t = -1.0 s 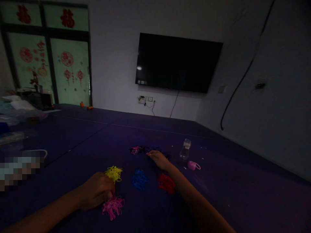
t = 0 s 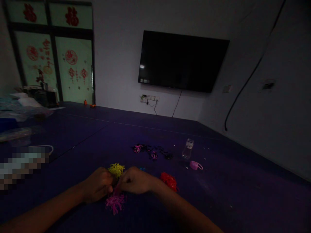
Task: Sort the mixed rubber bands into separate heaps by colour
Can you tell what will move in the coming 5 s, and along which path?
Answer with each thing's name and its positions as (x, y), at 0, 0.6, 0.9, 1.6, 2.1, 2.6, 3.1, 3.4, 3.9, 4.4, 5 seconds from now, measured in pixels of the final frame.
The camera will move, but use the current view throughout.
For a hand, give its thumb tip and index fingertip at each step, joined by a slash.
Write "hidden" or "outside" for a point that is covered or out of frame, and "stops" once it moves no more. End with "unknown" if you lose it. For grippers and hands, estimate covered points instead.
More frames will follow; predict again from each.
pink rubber band: (154, 155) (154, 155) (154, 155) (154, 155) (155, 155) (156, 153) (156, 151) (156, 152) (156, 151) (154, 152) (120, 190)
left hand: (112, 191)/(108, 194) (112, 195)/(114, 197) (111, 197)/(115, 197) (113, 199)/(115, 199) (113, 196)/(118, 195) (113, 194)/(119, 193) (113, 192)/(118, 191) (114, 192)/(118, 192) (114, 192)/(119, 191) (114, 191)/(119, 191) (113, 191)/(110, 193)

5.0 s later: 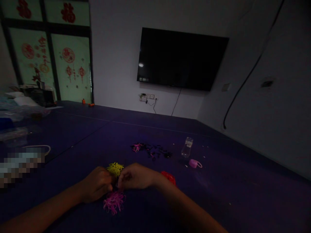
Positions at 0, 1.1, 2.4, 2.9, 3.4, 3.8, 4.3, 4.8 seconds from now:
pink rubber band: hidden (152, 153) (153, 156) (156, 152) (129, 168) (113, 196) hidden hidden
left hand: (111, 191)/(109, 192) (112, 191)/(112, 194) (112, 195)/(115, 196) (113, 193)/(118, 195) (111, 185)/(111, 189) (108, 169)/(108, 177) (129, 140)/(127, 143) (139, 146)/(136, 147)
right hand: (120, 189)/(117, 190) (153, 154)/(150, 155) (154, 155)/(152, 155) (157, 152)/(155, 153) (131, 168)/(129, 169) (113, 196)/(111, 196) (165, 144)/(164, 150) (164, 150)/(165, 155)

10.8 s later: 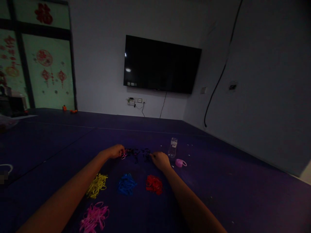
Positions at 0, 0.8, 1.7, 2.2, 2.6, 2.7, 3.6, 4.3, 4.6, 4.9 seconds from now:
small bunch of pink rubber bands: (123, 155) (115, 154) (116, 155) (116, 155) (118, 155) (118, 155) (116, 155) (114, 155) (114, 156) (113, 162)
left hand: (125, 155)/(123, 155) (116, 155)/(116, 154) unknown

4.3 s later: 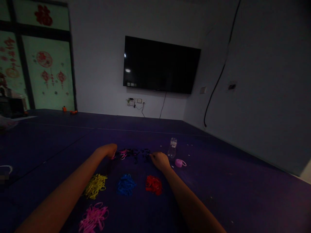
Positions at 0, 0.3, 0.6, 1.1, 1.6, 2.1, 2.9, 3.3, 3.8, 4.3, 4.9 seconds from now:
small bunch of pink rubber bands: (113, 156) (114, 157) (112, 163) (108, 179) (101, 208) (100, 207) hidden hidden hidden hidden hidden
left hand: (115, 158)/(114, 158) (116, 159)/(115, 157) (117, 160)/(117, 157) (114, 161)/(114, 164) (94, 208)/(97, 218) (94, 203)/(99, 211) (126, 153)/(124, 154) (125, 156)/(123, 155) (125, 156)/(123, 155) (121, 153)/(120, 152) (123, 152)/(121, 153)

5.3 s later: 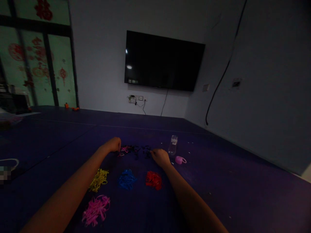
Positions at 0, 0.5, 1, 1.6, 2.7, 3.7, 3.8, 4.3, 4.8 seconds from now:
left hand: (122, 149)/(120, 149) (123, 155)/(123, 153) (125, 153)/(124, 151) (126, 149)/(125, 148) (125, 151)/(124, 149) (127, 145)/(125, 146) (127, 146)/(124, 147) (125, 145)/(124, 147) (124, 145)/(123, 146)

